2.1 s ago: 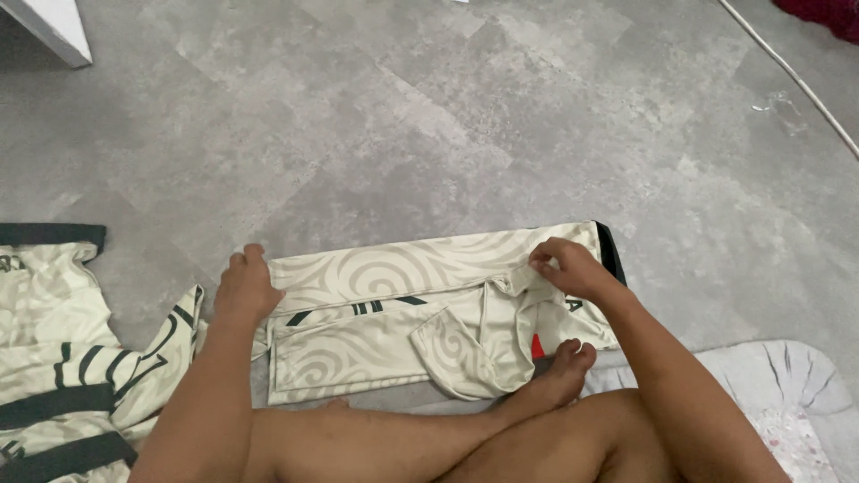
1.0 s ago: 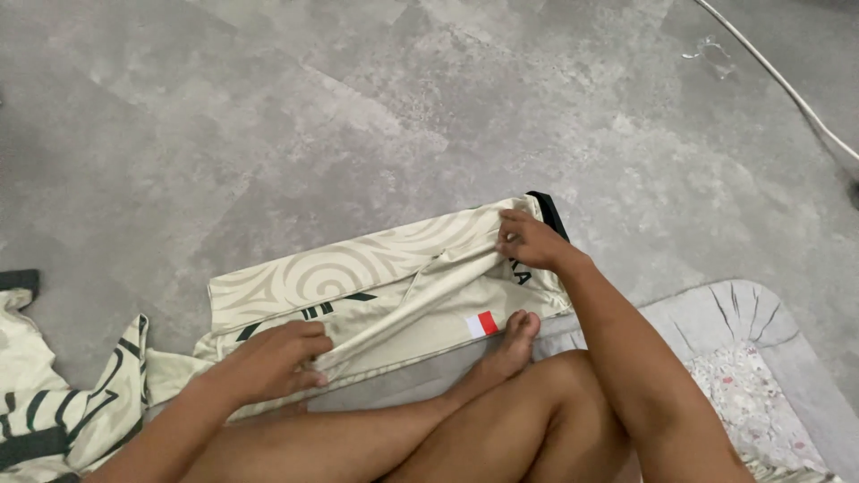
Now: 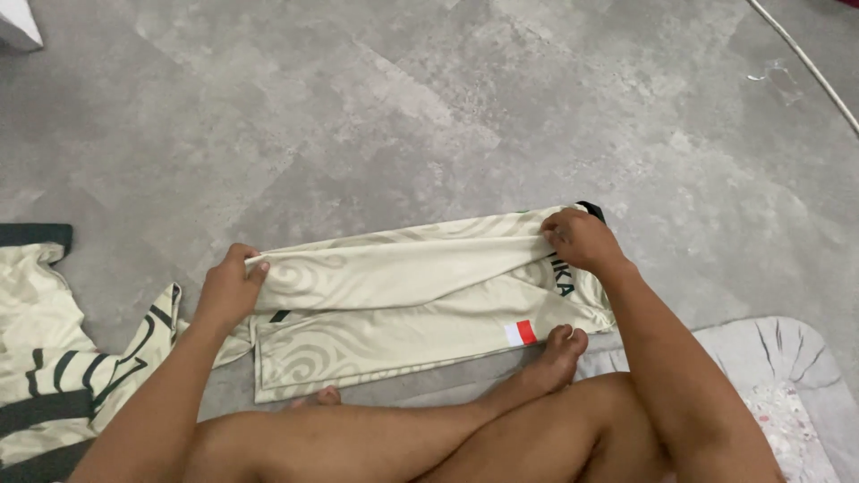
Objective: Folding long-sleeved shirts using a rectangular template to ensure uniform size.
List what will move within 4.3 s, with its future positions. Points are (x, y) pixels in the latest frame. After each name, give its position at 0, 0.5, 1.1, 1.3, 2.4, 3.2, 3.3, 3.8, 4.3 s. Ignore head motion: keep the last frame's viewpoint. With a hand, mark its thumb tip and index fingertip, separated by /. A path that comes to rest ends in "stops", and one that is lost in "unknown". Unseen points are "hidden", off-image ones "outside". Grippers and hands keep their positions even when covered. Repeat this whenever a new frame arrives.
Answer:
cream patterned long-sleeved shirt with dark collar: (432, 299) (427, 298) (425, 295) (426, 294) (428, 292) (434, 291) (439, 291) (473, 280) (473, 280)
left hand: (263, 266)/(255, 258) (251, 274)/(238, 254) (238, 270)/(227, 258) (242, 272)/(230, 260) (263, 289)/(255, 267) (274, 287)/(268, 264) (279, 287)/(273, 264) (286, 282)/(309, 259) (294, 294)/(327, 282)
right hand: (548, 233)/(547, 227) (550, 226)/(545, 216) (561, 222)/(558, 213) (559, 220)/(559, 206) (535, 241)/(535, 219) (529, 248)/(550, 216) (538, 247)/(554, 217) (529, 238)/(557, 207) (552, 231)/(564, 208)

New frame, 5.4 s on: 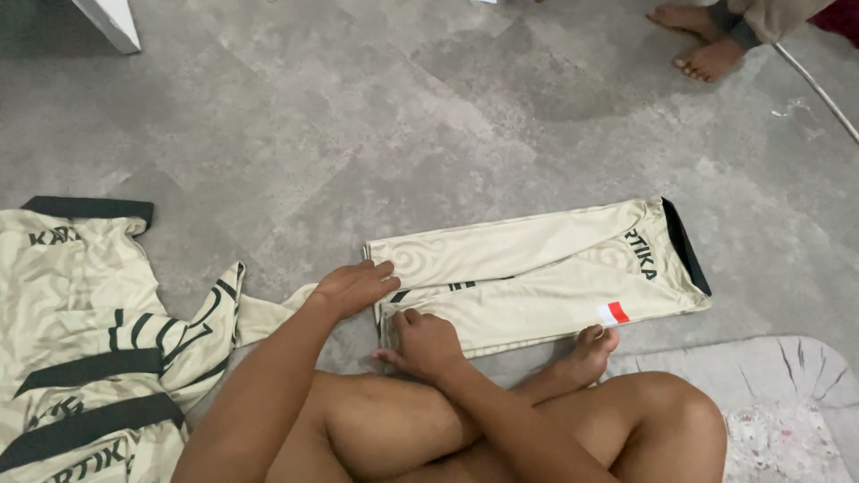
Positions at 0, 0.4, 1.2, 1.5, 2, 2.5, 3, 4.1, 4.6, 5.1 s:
cream patterned long-sleeved shirt with dark collar: (534, 279) (535, 282) (534, 285) (523, 290) (512, 286) (523, 282) (524, 280) (506, 282) stops
left hand: (367, 286)/(390, 283) (369, 285)/(387, 287) (358, 291)/(379, 287) (360, 276)/(367, 276) (385, 266)/(395, 258) (404, 255)/(429, 244) (406, 256)/(426, 251) (388, 252)/(387, 234) (392, 245)/(393, 240) (394, 241)/(396, 237)
right hand: (378, 354)/(405, 327) (387, 349)/(405, 325) (407, 331)/(405, 320) (399, 327)/(395, 321) (408, 314)/(410, 315) (418, 326)/(424, 319) (415, 318)/(421, 319) (411, 320)/(415, 316) stops

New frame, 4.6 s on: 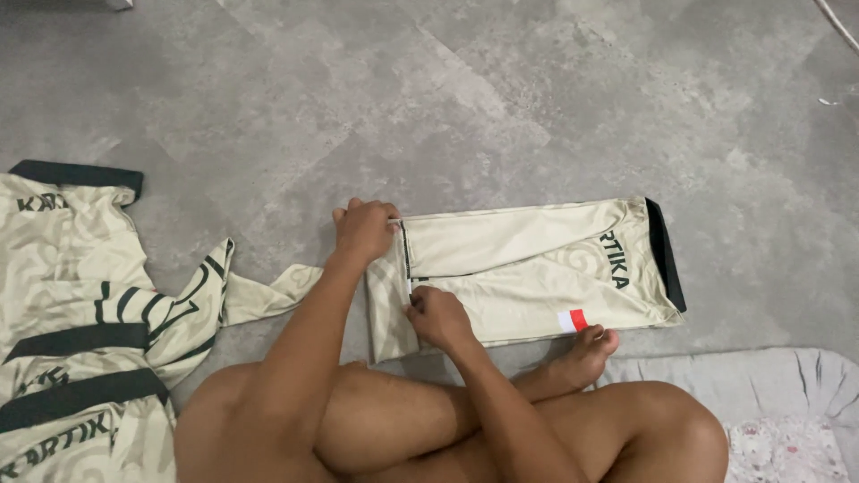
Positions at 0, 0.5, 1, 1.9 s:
left hand: (393, 227)/(395, 221) (396, 223)/(398, 218) (384, 221)/(377, 204) (374, 250)/(389, 242)
right hand: (410, 310)/(414, 304) (412, 310)/(416, 302) (411, 308)/(423, 309) (393, 328)/(395, 316)

